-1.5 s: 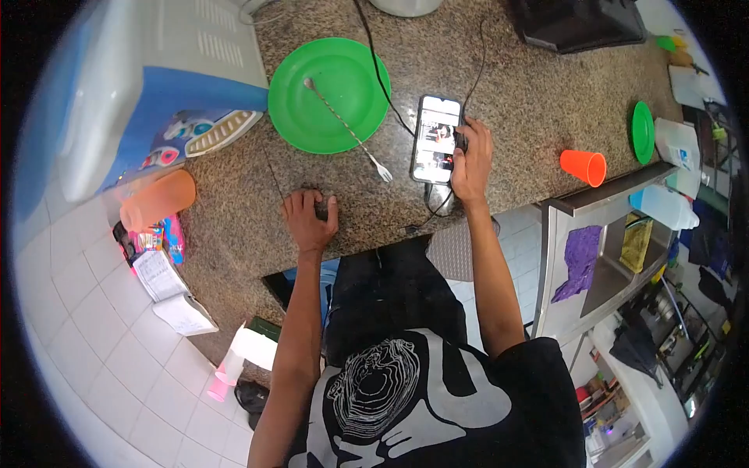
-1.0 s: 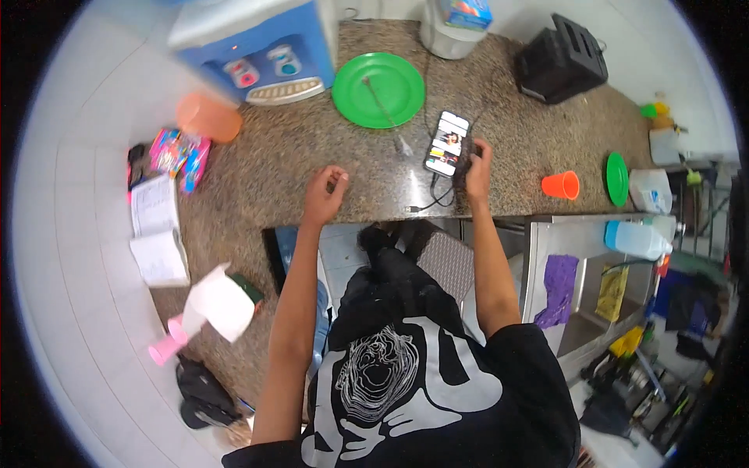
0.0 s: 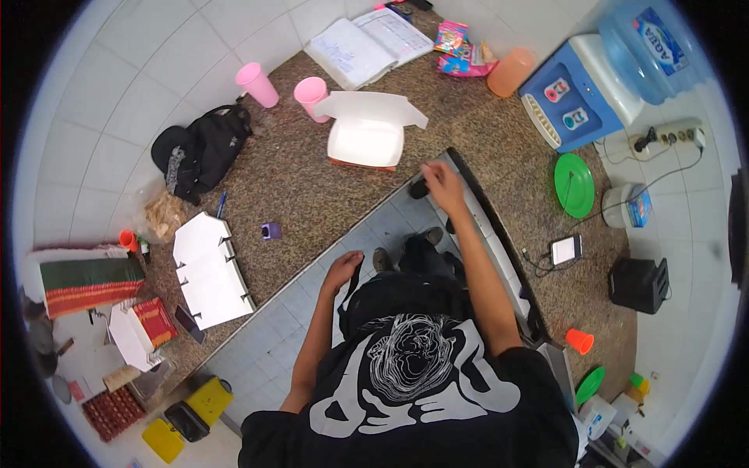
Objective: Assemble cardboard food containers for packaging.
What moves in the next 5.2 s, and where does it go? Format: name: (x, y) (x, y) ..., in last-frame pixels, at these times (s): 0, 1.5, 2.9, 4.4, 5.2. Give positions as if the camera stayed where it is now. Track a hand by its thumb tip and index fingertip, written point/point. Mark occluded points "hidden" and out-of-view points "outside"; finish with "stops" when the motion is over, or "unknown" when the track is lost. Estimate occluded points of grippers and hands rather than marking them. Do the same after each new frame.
assembled red and green cardboard food box with white inside: (366, 133) (467, 233) (435, 281) (463, 127) (379, 205)
left hand: (360, 256)/(362, 256) (434, 284)/(426, 211) (396, 348)/(342, 240) (420, 129)/(397, 117) (351, 236)/(328, 224)
right hand: (423, 170)/(430, 164) (495, 278)/(483, 264) (508, 316)/(516, 237) (503, 129)/(488, 117) (406, 176)/(399, 167)

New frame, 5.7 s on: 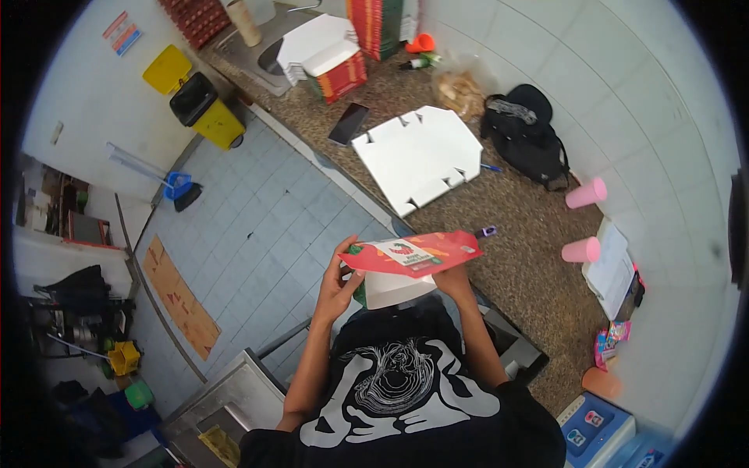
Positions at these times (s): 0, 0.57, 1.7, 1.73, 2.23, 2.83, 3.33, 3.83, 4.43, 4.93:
assembled red and green cardboard food box with white inside: (407, 267) (394, 142) (313, 48) (314, 47) (327, 54) (331, 62) (322, 59) (317, 50) stops
red and green cardboard box blank with white back: (418, 158) (418, 158) (418, 158) (418, 158) (418, 158) (418, 158) (418, 158) (418, 158) (421, 150) (380, 101)
left hand: (365, 270)/(354, 237) (319, 141)/(319, 127) (313, 90)/(310, 87) (314, 90)/(311, 87) (317, 92)/(312, 77) (312, 66)/(309, 62) (305, 57)/(306, 57) (300, 59)/(302, 57) (296, 63)/(297, 64) (359, 102)/(369, 115)
right hand: (432, 260)/(429, 245) (412, 139)/(413, 127) (325, 58)/(334, 51) (322, 66)/(330, 61) (322, 80)/(324, 78) (371, 51)/(380, 62) (364, 57)/(370, 63) (359, 90)/(374, 86) (398, 182)/(397, 176) (359, 149)/(362, 137)

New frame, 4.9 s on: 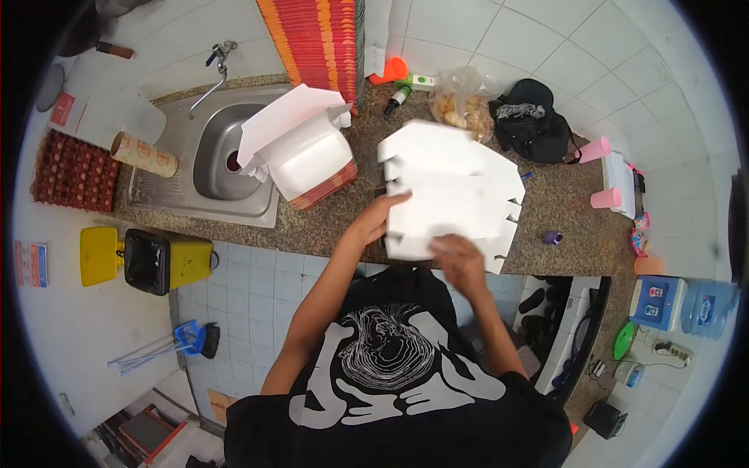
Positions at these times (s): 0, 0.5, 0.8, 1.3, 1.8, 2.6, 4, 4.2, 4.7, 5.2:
red and green cardboard box blank with white back: (435, 190) (451, 164) (491, 157) (468, 145) (468, 146) (441, 138) (379, 145) (356, 147) (353, 181) (378, 156)
left hand: (403, 197)/(412, 199) (439, 213)/(416, 169) (436, 179)/(435, 170) (452, 180)/(456, 178) (441, 180)/(452, 180) (436, 180)/(452, 179) (443, 173)/(458, 176) (434, 185)/(448, 190) (434, 208)/(443, 201) (412, 192)/(428, 192)
right hand: (446, 253)/(442, 240) (458, 229)/(462, 206) (439, 242)/(449, 201) (453, 218)/(469, 195) (442, 212)/(464, 190) (445, 213)/(461, 186) (452, 198)/(457, 177) (451, 200)/(455, 180) (449, 212)/(446, 198) (428, 210)/(438, 204)

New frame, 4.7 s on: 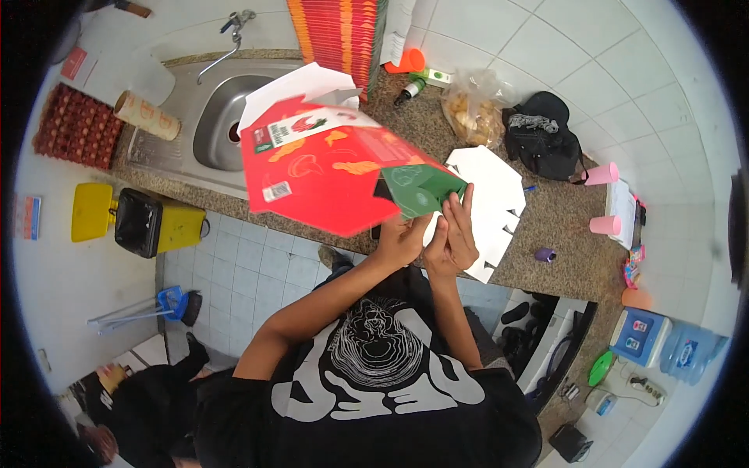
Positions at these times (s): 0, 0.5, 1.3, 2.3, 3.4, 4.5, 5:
red and green cardboard box blank with white back: (345, 170) (363, 151) (343, 190) (321, 237) (223, 278) (225, 298) (169, 388)
left hand: (428, 208)/(440, 202) (408, 188)/(425, 191) (432, 208)/(434, 197) (310, 219)/(312, 179) (227, 297)/(234, 292) (213, 286)/(222, 281) (173, 392)/(173, 390)
right hand: (444, 214)/(443, 199) (422, 209)/(434, 204) (439, 209)/(447, 193) (330, 242)/(332, 218) (199, 240)/(211, 232) (211, 276)/(207, 274) (185, 378)/(177, 382)

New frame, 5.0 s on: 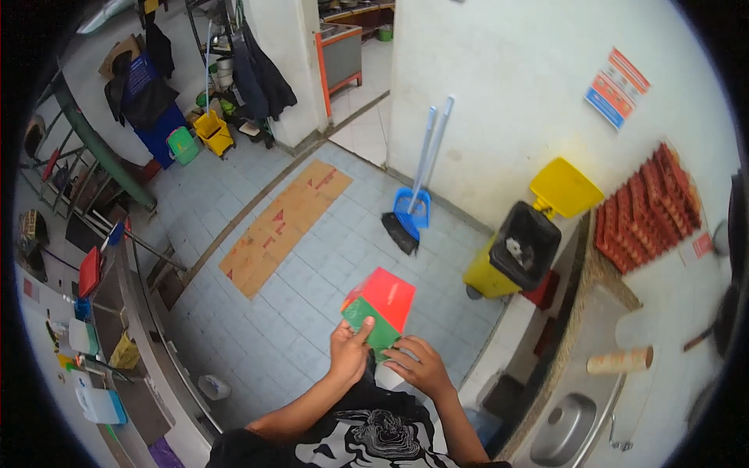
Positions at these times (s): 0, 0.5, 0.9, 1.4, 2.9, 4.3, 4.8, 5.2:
red and green cardboard box blank with white back: (378, 310) (309, 166) (305, 85) (344, 43) (395, 6) (347, 29) (361, 35) (364, 32)
left hand: (372, 321)/(371, 313) (310, 159)/(320, 164) (311, 83)/(319, 86) (355, 44)/(356, 50) (387, 0)/(392, 1) (350, 30)/(342, 29) (359, 37)/(352, 37) (362, 33)/(355, 34)
right hand: (390, 365)/(390, 353) (331, 175)/(330, 159) (326, 96)/(322, 88) (357, 48)/(359, 44) (412, 7)/(405, 9) (351, 4)/(350, 6) (362, 11)/(363, 13) outside/(354, 0)

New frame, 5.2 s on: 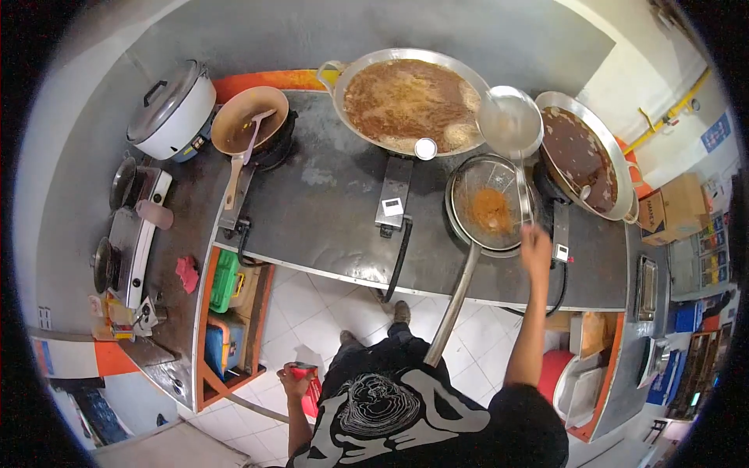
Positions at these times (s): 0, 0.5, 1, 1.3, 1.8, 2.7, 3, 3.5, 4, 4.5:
red and green cardboard box blank with white back: (305, 387) (319, 409) (325, 412) (324, 406) (331, 418) (337, 412) (335, 406) (342, 415) (341, 411) (346, 410)
small metal mesh skimmer: (510, 124) (440, 112) (415, 119) (388, 104) (380, 94) (417, 66) (400, 84) (455, 98) (417, 122) (412, 87)
left hand: (312, 376)/(292, 363) (319, 394)/(299, 388) (324, 397)/(305, 396) (324, 392)/(302, 390) (328, 400)/(309, 401) (333, 393)/(317, 395) (330, 391)/(312, 389) (338, 398)/(321, 399) (333, 397)/(318, 399) (344, 400)/(326, 406)
right hand: (523, 229)/(525, 232) (487, 125)/(492, 124) (452, 138)/(461, 146) (441, 132)/(450, 139) (452, 126)/(463, 136) (499, 119)/(497, 113) (489, 129)/(489, 124) (509, 126)/(514, 124) (460, 136)/(466, 141) (461, 123)/(468, 127)

